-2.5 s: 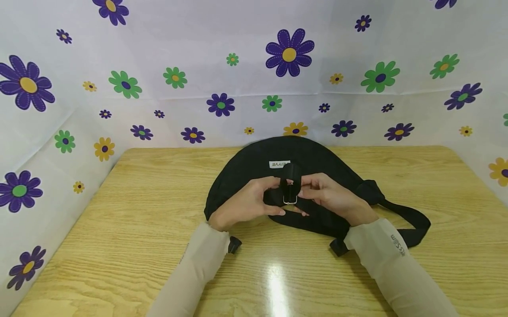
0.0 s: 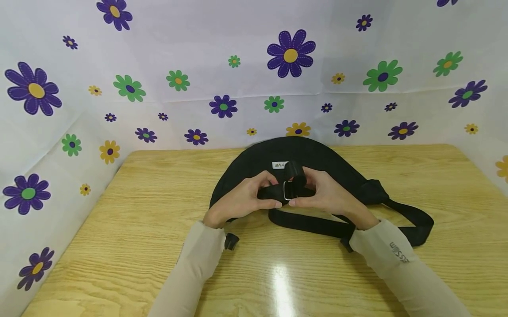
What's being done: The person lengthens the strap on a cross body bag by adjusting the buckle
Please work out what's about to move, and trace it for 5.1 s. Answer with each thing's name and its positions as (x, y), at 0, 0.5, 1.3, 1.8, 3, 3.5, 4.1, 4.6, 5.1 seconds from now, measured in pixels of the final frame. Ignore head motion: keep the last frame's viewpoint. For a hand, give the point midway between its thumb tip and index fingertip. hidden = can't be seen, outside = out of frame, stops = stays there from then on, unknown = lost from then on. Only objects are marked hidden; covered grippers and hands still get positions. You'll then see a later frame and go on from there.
left hand: (280, 195) (277, 193) (272, 193) (260, 191) (242, 188) (248, 179) (293, 184) (308, 193) (306, 194)
right hand: (290, 189) (297, 189) (306, 190) (311, 193) (318, 197) (314, 196) (312, 194) (311, 194) (316, 194)

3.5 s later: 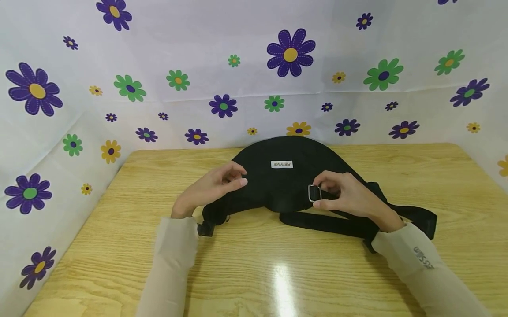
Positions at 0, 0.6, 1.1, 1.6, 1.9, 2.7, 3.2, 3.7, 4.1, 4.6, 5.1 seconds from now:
left hand: (248, 179) (293, 183) (308, 192) (306, 194) (310, 192) (313, 193) (310, 186) (309, 184) (311, 187) (316, 191) (316, 194)
right hand: (314, 195) (312, 193) (311, 193) (316, 194) (320, 191) (315, 189) (320, 194) (319, 193) (319, 191) (317, 190) (315, 183)

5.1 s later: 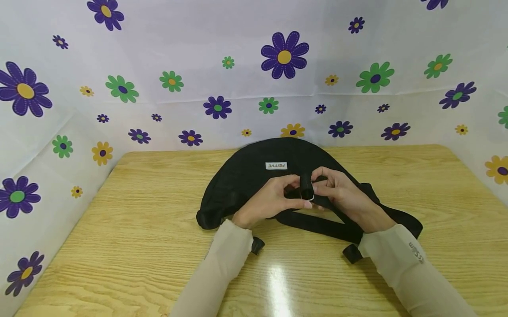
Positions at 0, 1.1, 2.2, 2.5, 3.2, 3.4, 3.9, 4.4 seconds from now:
left hand: (310, 195) (301, 188) (298, 188) (299, 188) (294, 191) (292, 192) (282, 194) (280, 198)
right hand: (309, 184) (307, 185) (301, 184) (303, 185) (306, 188) (308, 189) (316, 192) (317, 200)

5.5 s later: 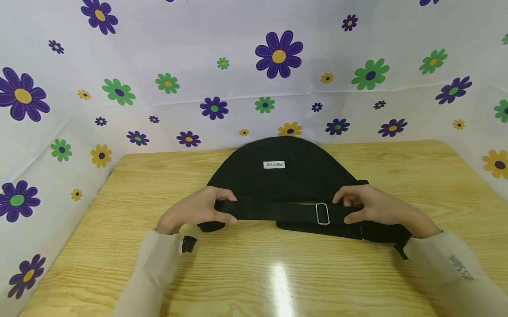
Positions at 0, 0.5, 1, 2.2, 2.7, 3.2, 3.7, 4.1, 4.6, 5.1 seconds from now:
left hand: (238, 214) (234, 214) (231, 217) (209, 221) (213, 227) (199, 228) (196, 229) (205, 227) (231, 238) (305, 222)
right hand: (337, 209) (360, 208) (381, 224) (405, 209) (398, 209) (407, 207) (400, 202) (404, 204) (413, 216) (411, 217)

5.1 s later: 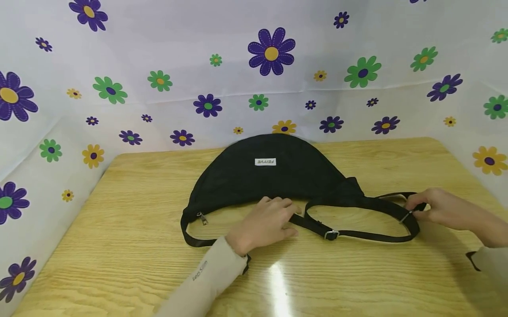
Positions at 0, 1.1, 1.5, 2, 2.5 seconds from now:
left hand: (299, 220) (268, 234) (251, 232) (213, 234) (197, 225)
right hand: (404, 213) (408, 204) (404, 201) (413, 201) (409, 197)

